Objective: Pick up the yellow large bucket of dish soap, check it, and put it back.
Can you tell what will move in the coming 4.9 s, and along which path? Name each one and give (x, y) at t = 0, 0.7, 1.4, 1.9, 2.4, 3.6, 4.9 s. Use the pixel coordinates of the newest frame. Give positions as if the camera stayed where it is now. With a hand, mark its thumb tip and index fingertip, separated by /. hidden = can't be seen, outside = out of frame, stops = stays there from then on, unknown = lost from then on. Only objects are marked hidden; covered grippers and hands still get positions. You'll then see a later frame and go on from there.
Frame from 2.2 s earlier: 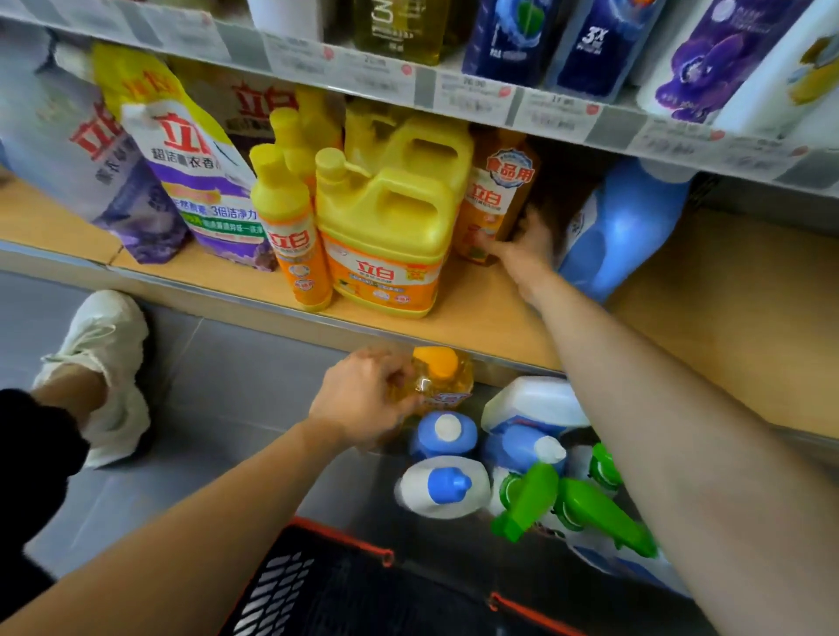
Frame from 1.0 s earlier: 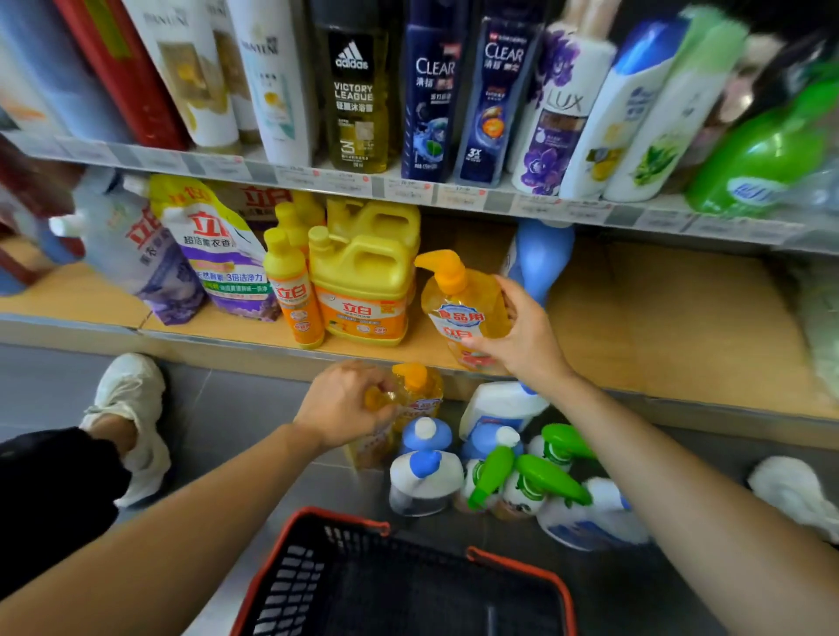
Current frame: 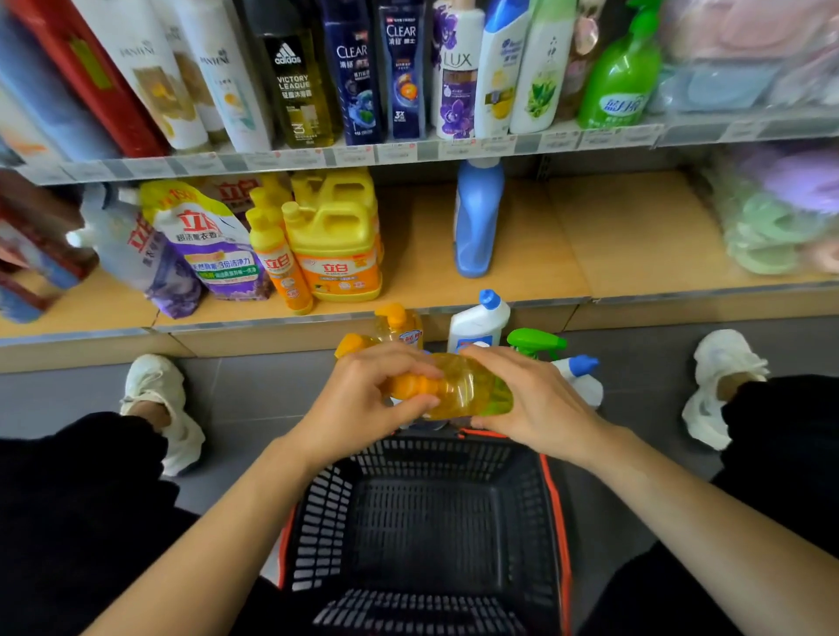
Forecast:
orange dish soap pump bottle: (456, 387) (451, 435) (448, 421) (447, 423) (450, 416) (449, 401) (483, 316)
left hand: (435, 399)/(438, 372) (439, 335)/(447, 311) (404, 307)/(431, 294) (389, 302)/(395, 281) (370, 296)/(394, 276) (395, 386)/(410, 366) (460, 370)/(447, 346)
right hand: (467, 429)/(460, 348) (470, 421)/(439, 369) (465, 380)/(432, 355) (453, 367)/(424, 360) (462, 355)/(432, 354) (441, 422)/(444, 352) (520, 309)/(506, 292)

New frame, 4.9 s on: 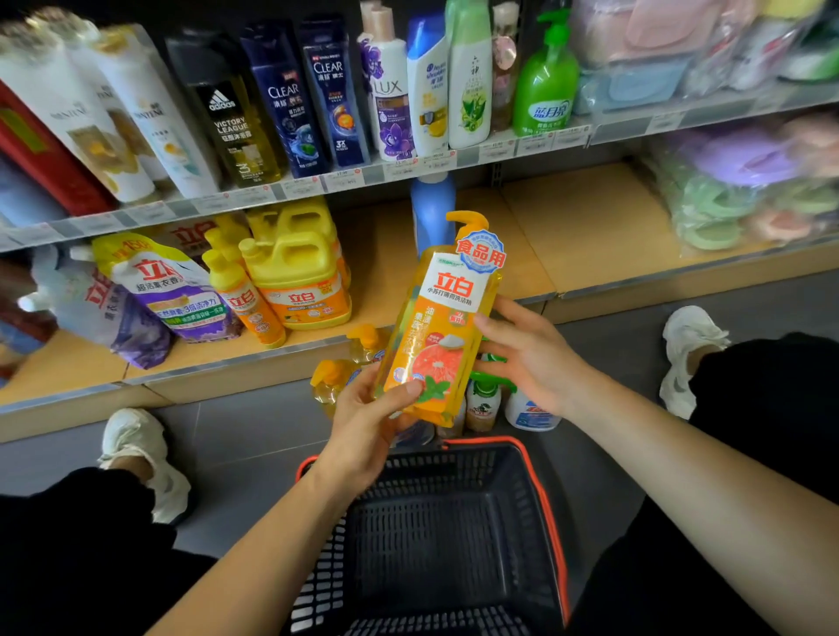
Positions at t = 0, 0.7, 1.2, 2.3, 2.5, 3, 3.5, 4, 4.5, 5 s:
orange dish soap pump bottle: (440, 328) (442, 398) (443, 394) (431, 379) (431, 380) (449, 372) (472, 351) (471, 338) (434, 341) (336, 378)
left hand: (423, 385)/(412, 362) (454, 432)/(435, 360) (420, 363)/(427, 335) (405, 379)/(381, 356) (394, 372)/(381, 356) (393, 381)/(407, 358) (454, 444)/(443, 391) (407, 399)/(412, 402) (342, 386)/(360, 395) (233, 379)/(220, 370)
right hand: (474, 317)/(461, 302) (457, 448)/(441, 362) (454, 432)/(445, 350) (436, 426)/(442, 348) (435, 427)/(441, 349) (441, 398)/(452, 331) (471, 349)/(479, 305) (496, 332)/(526, 262) (478, 325)/(474, 295) (394, 410)/(390, 368)

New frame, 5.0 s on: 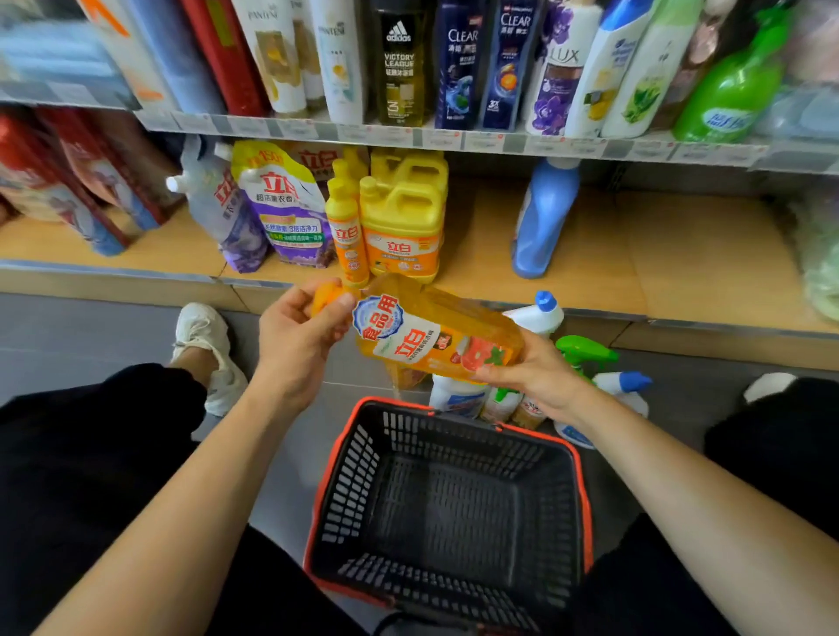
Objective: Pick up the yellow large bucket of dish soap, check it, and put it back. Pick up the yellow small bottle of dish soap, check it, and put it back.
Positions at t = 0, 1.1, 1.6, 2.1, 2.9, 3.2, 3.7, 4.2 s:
orange dish soap pump bottle: (426, 330) (365, 408) (403, 390) stops
large yellow dish soap jug: (402, 231) (402, 231) (402, 231) (402, 231) (405, 236) (440, 237) (494, 255) (505, 287)
black shopping basket with red handles: (452, 514) (456, 554) (454, 549) (452, 521) stops
left hand: (351, 300)/(340, 288) (362, 377)/(359, 366) (399, 381)/(394, 360) (414, 327)/(402, 307) (417, 338)/(406, 305) (414, 328)/(391, 293) (483, 288)/(463, 211) (517, 296)/(483, 255)
right hand: (477, 376)/(477, 336) (460, 459)/(457, 446) (464, 456)/(463, 445) (449, 353)/(447, 345) (407, 202)/(419, 200) (440, 191)/(446, 189) (549, 159)/(533, 157) (530, 338)/(540, 267)

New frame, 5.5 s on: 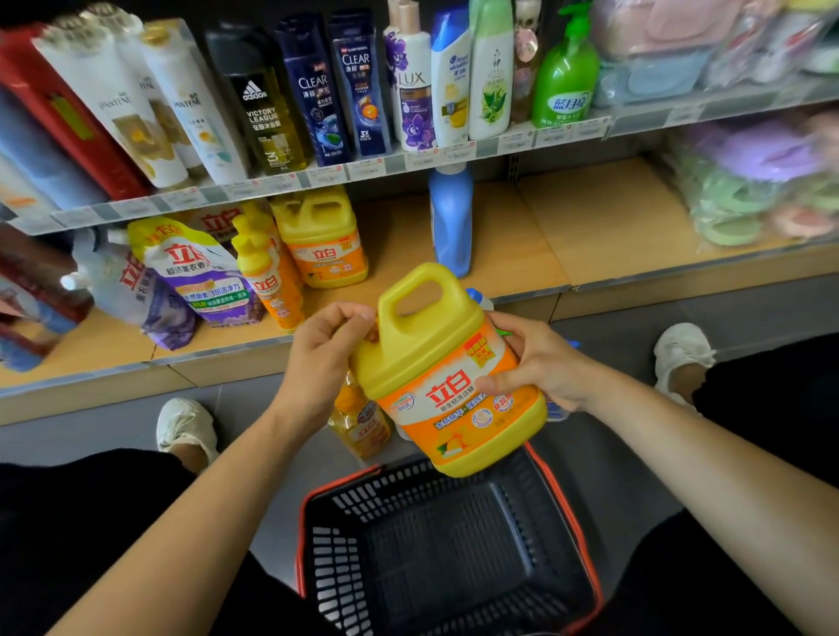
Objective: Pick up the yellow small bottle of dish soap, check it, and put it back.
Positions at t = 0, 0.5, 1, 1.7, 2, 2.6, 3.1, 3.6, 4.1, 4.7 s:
large yellow dish soap jug: (448, 376) (449, 363) (446, 362) (442, 365) (435, 364) (435, 347) (453, 306) (449, 286) (435, 312) (433, 345)
left hand: (369, 311)/(378, 321) (358, 307)/(371, 290) (336, 296)/(354, 272) (359, 294)/(383, 301) (365, 312)/(369, 294) (342, 298)/(370, 288) (424, 355)/(427, 348) (428, 370)/(401, 301) (435, 360)/(398, 277) (405, 353)/(387, 290)
right hand: (476, 386)/(459, 329) (477, 372)/(465, 324) (480, 369)/(463, 323) (476, 370)/(456, 327) (461, 377)/(453, 319) (466, 354)/(457, 311) (489, 305)/(486, 274) (506, 270)/(517, 231) (501, 287)/(476, 308) (459, 365)/(461, 280)

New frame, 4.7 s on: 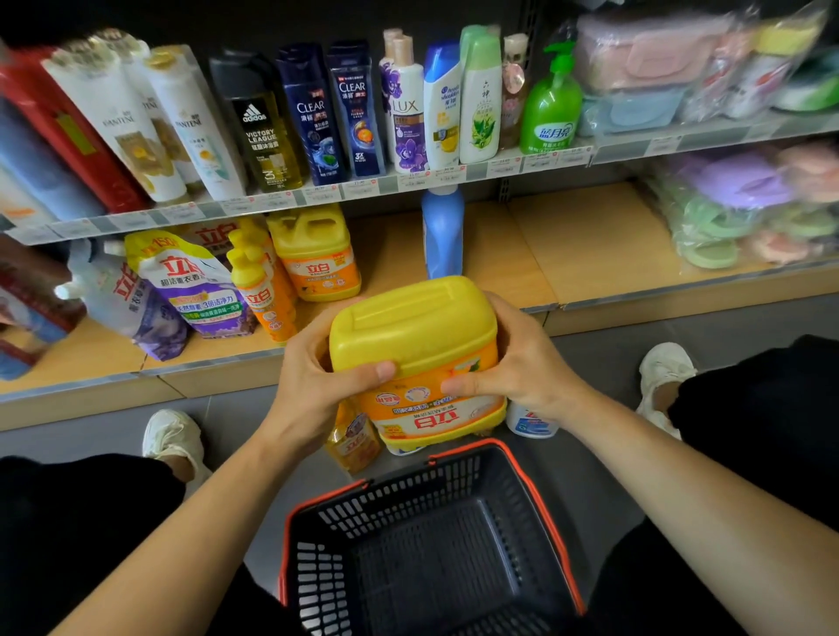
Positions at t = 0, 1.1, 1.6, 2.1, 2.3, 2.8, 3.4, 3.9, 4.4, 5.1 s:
large yellow dish soap jug: (419, 361) (447, 374) (452, 357) (456, 353) (460, 353) (478, 316) (432, 293) (351, 392) (341, 442) (349, 459)
black shopping basket with red handles: (429, 548) (429, 548) (429, 548) (429, 548) (429, 548) (429, 548) (429, 548) (425, 566) (429, 576) (423, 562)
left hand: (391, 369)/(376, 307) (429, 372)/(429, 332) (382, 335)/(381, 315) (399, 358)/(397, 320) (416, 369)/(417, 339) (442, 412)/(445, 415) (347, 320)/(363, 341) (320, 355)/(321, 372) (331, 415)/(325, 424) (340, 453)/(332, 457)
right hand: (443, 381)/(447, 299) (431, 399)/(441, 322) (451, 370)/(466, 307) (474, 345)/(480, 303) (479, 338)/(483, 305) (511, 293)/(511, 280) (489, 327)/(493, 308) (451, 456)/(447, 433) (466, 458)/(458, 461) (442, 445)/(441, 448)

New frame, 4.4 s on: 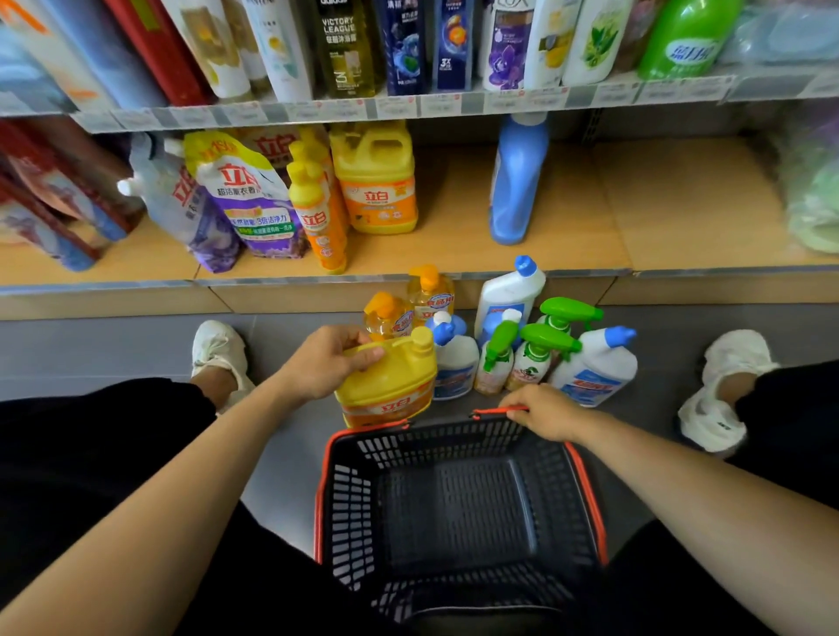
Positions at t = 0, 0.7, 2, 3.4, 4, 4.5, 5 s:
large yellow dish soap jug: (387, 379) (389, 396) stops
large yellow dish soap jug: (375, 178) (375, 178) (364, 183) (450, 183) (526, 227) (552, 237) (562, 272)
black shopping basket with red handles: (456, 518) (451, 504) (443, 482) stops
left hand: (382, 351)/(374, 358) (383, 389)/(374, 391) (386, 302)/(372, 296) (402, 205)/(396, 176) (484, 219)/(492, 207) (490, 255)/(485, 224) (493, 307)/(502, 278)
right hand: (508, 415)/(499, 416) (486, 398)/(483, 400) (377, 208)/(406, 183) (463, 140)/(475, 145) (538, 232)/(539, 218) (513, 253)/(525, 223) (509, 293)/(512, 261)

